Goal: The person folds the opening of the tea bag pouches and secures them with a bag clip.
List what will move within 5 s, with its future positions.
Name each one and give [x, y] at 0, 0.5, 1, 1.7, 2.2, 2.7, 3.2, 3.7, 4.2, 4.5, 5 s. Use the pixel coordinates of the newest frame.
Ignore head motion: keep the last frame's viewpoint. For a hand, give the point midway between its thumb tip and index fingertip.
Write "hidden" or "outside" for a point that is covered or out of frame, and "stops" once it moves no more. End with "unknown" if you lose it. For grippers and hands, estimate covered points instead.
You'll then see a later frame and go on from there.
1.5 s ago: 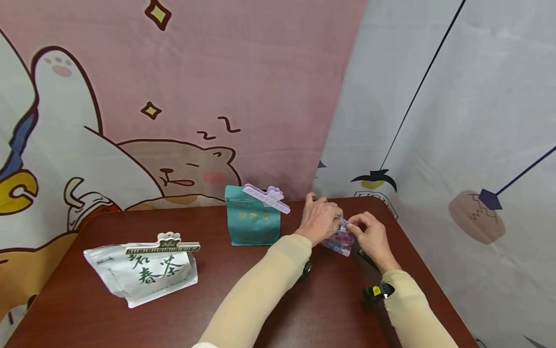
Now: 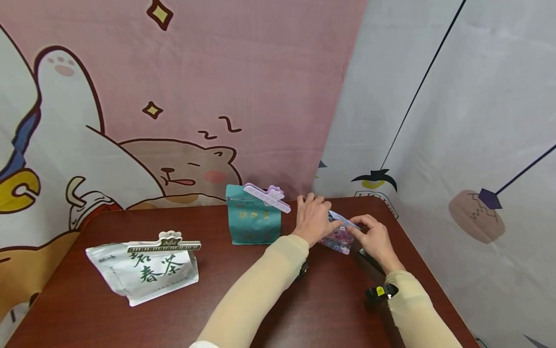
black bag clip: [374, 263] [374, 263] [374, 263] [374, 263] [374, 263] [378, 262] [377, 262] [377, 261] [377, 262] [379, 258] [380, 251]
right hand: [356, 226] [359, 228] [364, 232] [377, 240] [383, 247] [388, 253] [389, 257] [389, 259] [389, 258] [390, 252] [391, 248]

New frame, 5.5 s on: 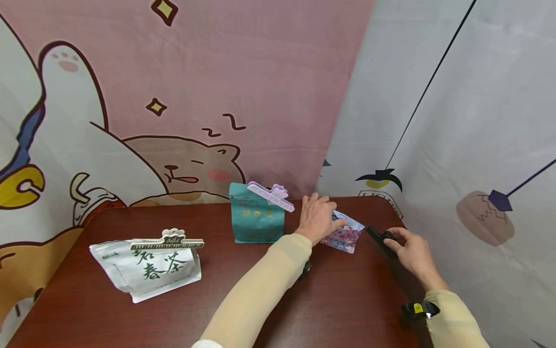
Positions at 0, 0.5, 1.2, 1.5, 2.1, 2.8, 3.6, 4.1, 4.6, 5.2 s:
black bag clip: [385, 243] [380, 234] [374, 228] [373, 226] [364, 224] [356, 221] [351, 220] stops
right hand: [393, 237] [391, 229] [386, 225] [386, 222] [377, 218] [368, 215] [364, 215] stops

